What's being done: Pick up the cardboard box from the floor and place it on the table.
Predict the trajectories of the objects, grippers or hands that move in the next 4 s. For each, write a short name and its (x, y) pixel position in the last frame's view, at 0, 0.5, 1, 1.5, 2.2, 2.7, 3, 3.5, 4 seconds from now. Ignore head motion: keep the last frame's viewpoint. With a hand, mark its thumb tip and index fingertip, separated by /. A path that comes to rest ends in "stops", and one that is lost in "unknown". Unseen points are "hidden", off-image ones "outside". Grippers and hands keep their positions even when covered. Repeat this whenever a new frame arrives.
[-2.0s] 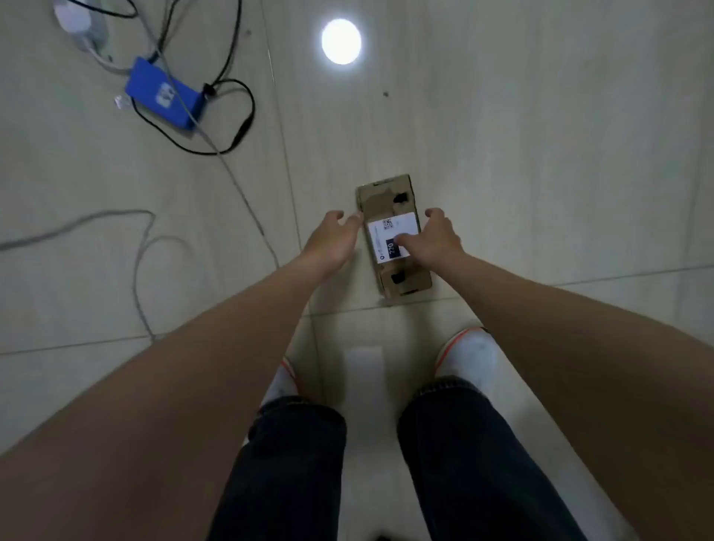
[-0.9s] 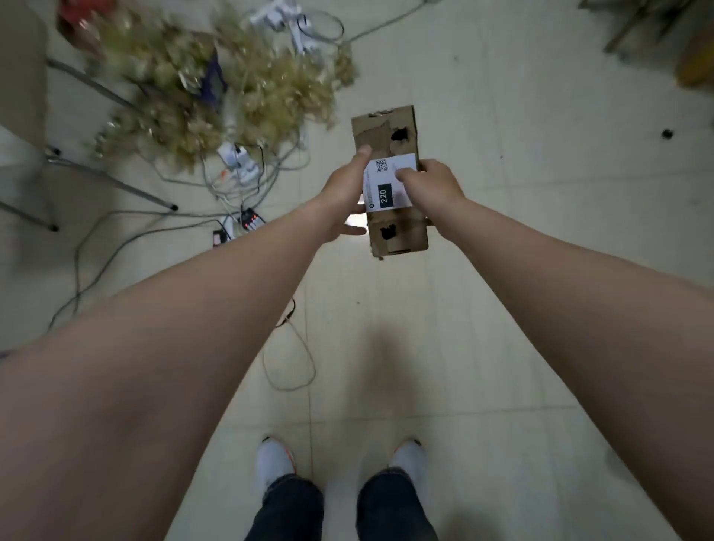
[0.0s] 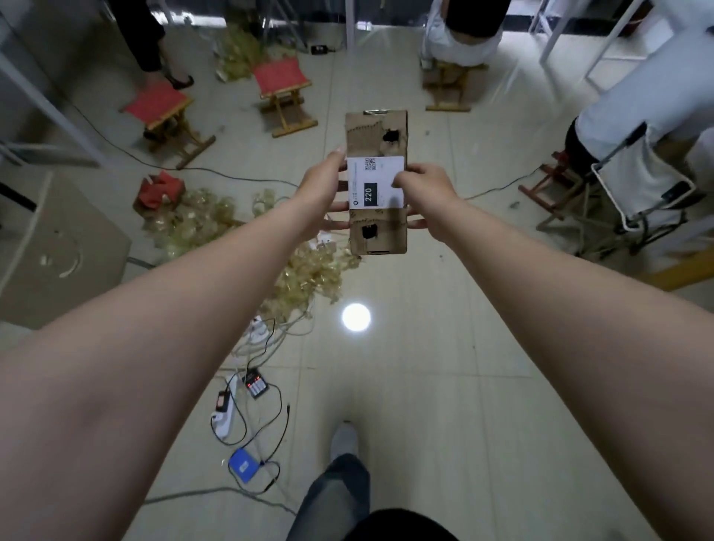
long cardboard box with white label: (377, 183) (400, 3) outside outside outside outside outside outside outside
left hand: (342, 148)/(366, 167) outside outside outside outside outside outside outside outside
right hand: (398, 183)/(390, 174) (417, 1)/outside outside outside outside outside outside outside outside

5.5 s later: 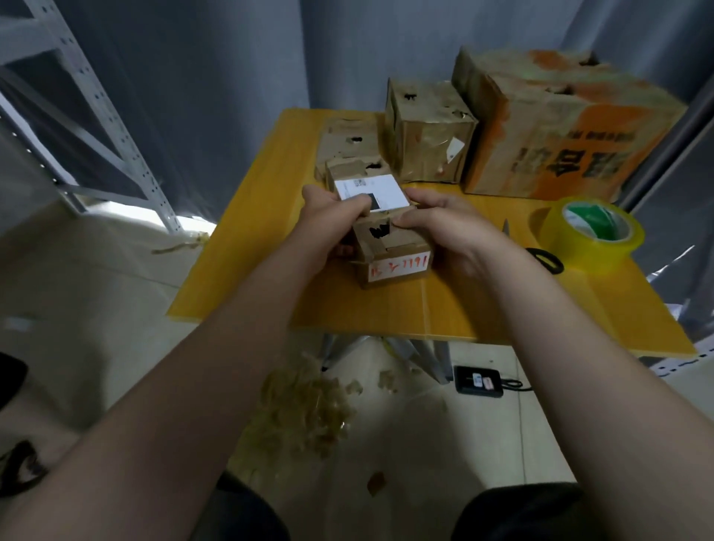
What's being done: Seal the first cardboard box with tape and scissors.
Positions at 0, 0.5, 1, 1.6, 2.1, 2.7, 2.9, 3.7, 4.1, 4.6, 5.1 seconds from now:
long cardboard box with white label: (377, 218) (376, 217) (382, 230) (391, 227) (391, 227) (389, 226) (355, 235) (353, 221) stops
yellow tape roll: (591, 234) (591, 234) (591, 234) (591, 234) (591, 234) (591, 234) (591, 234) (595, 225) (536, 114) (405, 169) (434, 163)
left hand: (363, 208)/(338, 200) (365, 207)/(342, 200) (326, 177)/(330, 172) (326, 178)/(321, 198) (344, 195)/(333, 203) (344, 174)/(331, 160) (417, 221)/(414, 187) (450, 222)/(460, 189) (507, 181)/(481, 116) (429, 152)/(424, 143) (433, 199)/(427, 145)
right hand: (395, 222)/(394, 193) (381, 224)/(397, 191) (407, 235)/(400, 197) (442, 196)/(455, 177) (444, 197)/(453, 179) (440, 211)/(453, 203) (433, 204)/(441, 178) (586, 249)/(568, 205) (539, 131)/(589, 38) (427, 195)/(430, 130) (460, 132)/(460, 98)

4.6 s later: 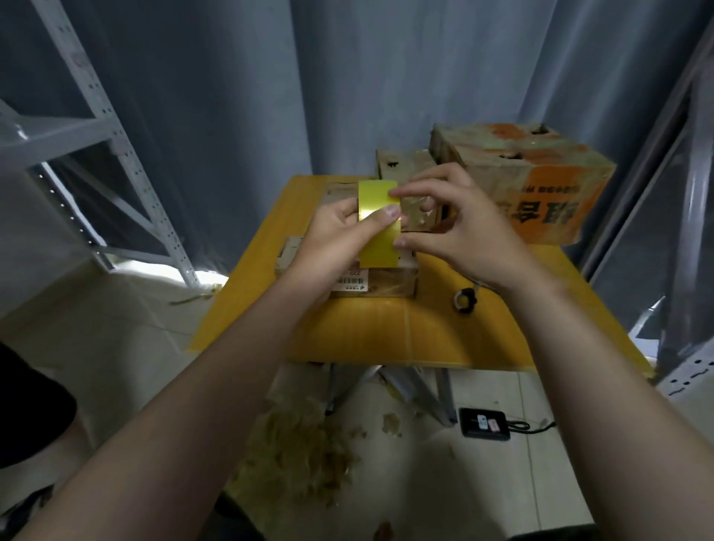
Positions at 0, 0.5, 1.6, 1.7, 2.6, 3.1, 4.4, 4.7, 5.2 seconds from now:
yellow tape roll: (379, 223) (403, 218) (417, 235) (417, 237) (399, 314) (384, 327) (406, 412) (367, 398) (361, 386)
left hand: (393, 211)/(392, 204) (402, 246)/(396, 205) (419, 238)/(419, 214) (419, 233)/(420, 220) (425, 247)/(407, 295) (397, 271)/(397, 292) (424, 353)/(425, 376) (388, 338)/(382, 359) (383, 325)/(363, 348)
right hand: (393, 242)/(393, 195) (416, 195)/(415, 171) (426, 195)/(428, 194) (430, 194)/(431, 192) (418, 191)/(416, 194) (398, 205)/(399, 209) (389, 257)/(395, 266) (399, 247)/(401, 255) (394, 254)/(398, 261)

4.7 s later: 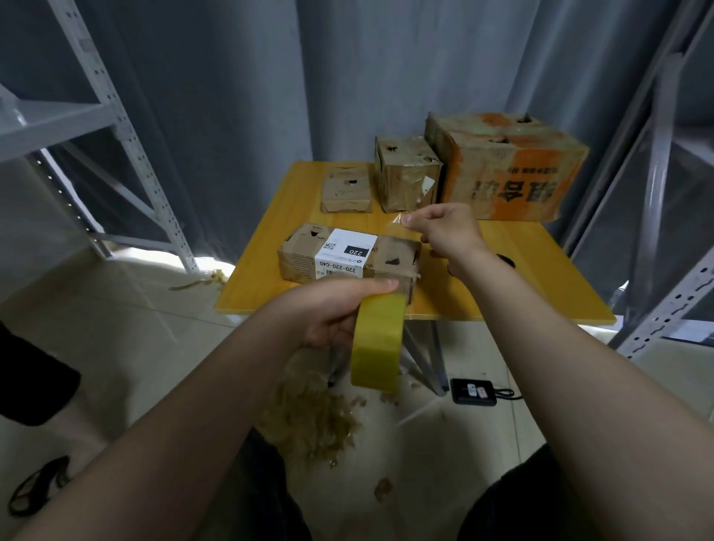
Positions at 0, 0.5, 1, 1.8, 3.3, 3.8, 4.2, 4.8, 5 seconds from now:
long cardboard box with white label: (348, 257) (348, 257) (348, 257) (346, 259) (341, 272) stops
yellow tape roll: (378, 340) (372, 334) (375, 336) (384, 340) (377, 368) (367, 374) stops
black-handled scissors: (502, 260) (502, 260) (502, 260) (502, 260) (482, 275) (478, 327) (466, 332) (425, 333) (426, 334)
left hand: (397, 286)/(392, 306) (391, 280)/(375, 298) (396, 286)/(386, 297) (396, 290)/(390, 305) (389, 314)/(392, 307) (387, 325)/(392, 331) (390, 325)/(390, 327) stops
right hand: (403, 216)/(405, 223) (397, 224)/(401, 230) (393, 230)/(417, 207) (394, 240)/(387, 242) (462, 278)/(488, 282) (470, 347)/(469, 330) (468, 350)/(468, 333) (428, 346)/(437, 339) (428, 346)/(438, 338)

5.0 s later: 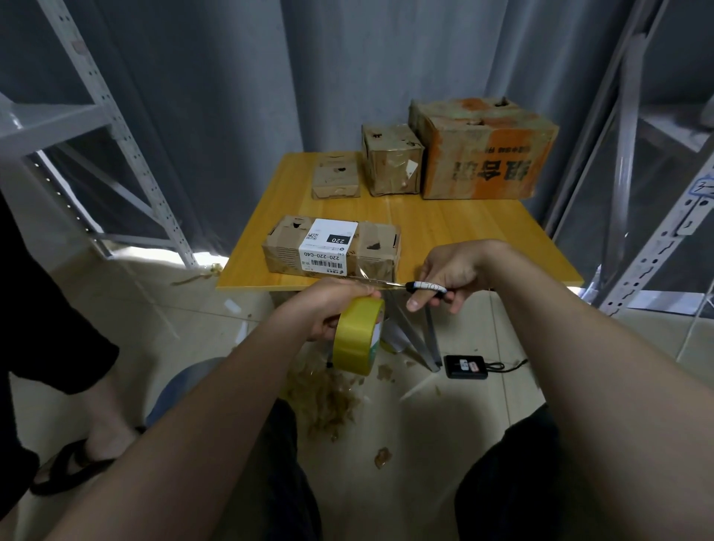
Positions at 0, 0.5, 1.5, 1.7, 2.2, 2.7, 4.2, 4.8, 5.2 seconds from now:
yellow tape roll: (358, 335) (360, 343) (366, 344) (356, 347) (354, 342) (359, 341) (363, 293) (366, 322) (364, 321)
black-handled scissors: (402, 286) (403, 296) (445, 253) stops
left hand: (378, 289)/(380, 293) (379, 298)/(378, 303) (396, 295)/(396, 311) (387, 299)/(387, 317) (381, 294)/(383, 313) (378, 289)/(386, 303) (388, 239)/(385, 257) (377, 266)/(375, 287) (375, 265)/(368, 286)
right hand: (411, 308)/(420, 302) (411, 322)/(429, 314) (439, 267)/(461, 260) (383, 214)/(387, 217) (349, 263)/(366, 218) (360, 285)/(364, 217) (379, 161)/(382, 168) (381, 184)/(385, 191) (372, 203)/(376, 207)

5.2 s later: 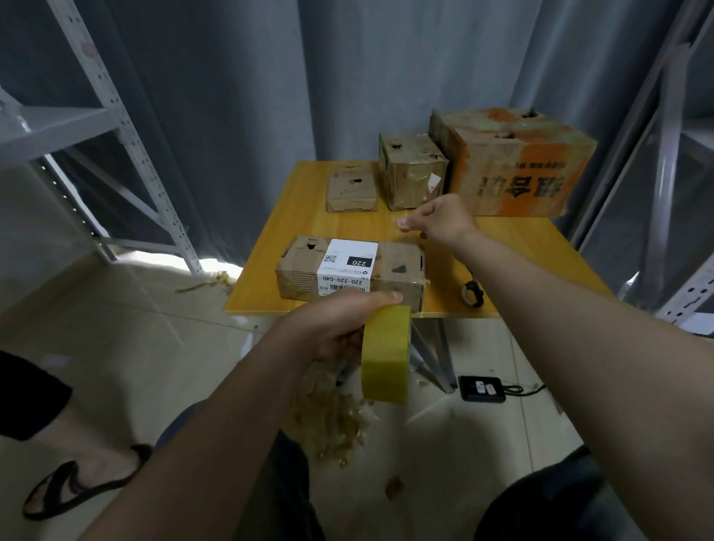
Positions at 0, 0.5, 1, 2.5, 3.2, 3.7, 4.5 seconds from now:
long cardboard box with white label: (349, 270) (349, 270) (348, 273) (348, 277) (351, 280) (351, 279) (355, 255)
yellow tape roll: (386, 354) (389, 359) (390, 361) (388, 375) (388, 366) (391, 365) (407, 302)
left hand: (402, 295)/(393, 317) (403, 305)/(398, 320) (402, 308)/(398, 321) (399, 320)/(400, 328) (396, 313)/(402, 322) (403, 321)/(407, 318) (405, 256)/(413, 264)
right hand: (395, 222)/(399, 226) (394, 239)/(403, 238) (384, 241)/(397, 261) (357, 250)/(379, 235) (379, 302)/(385, 248) (379, 297)/(384, 249) (383, 230)/(405, 236)

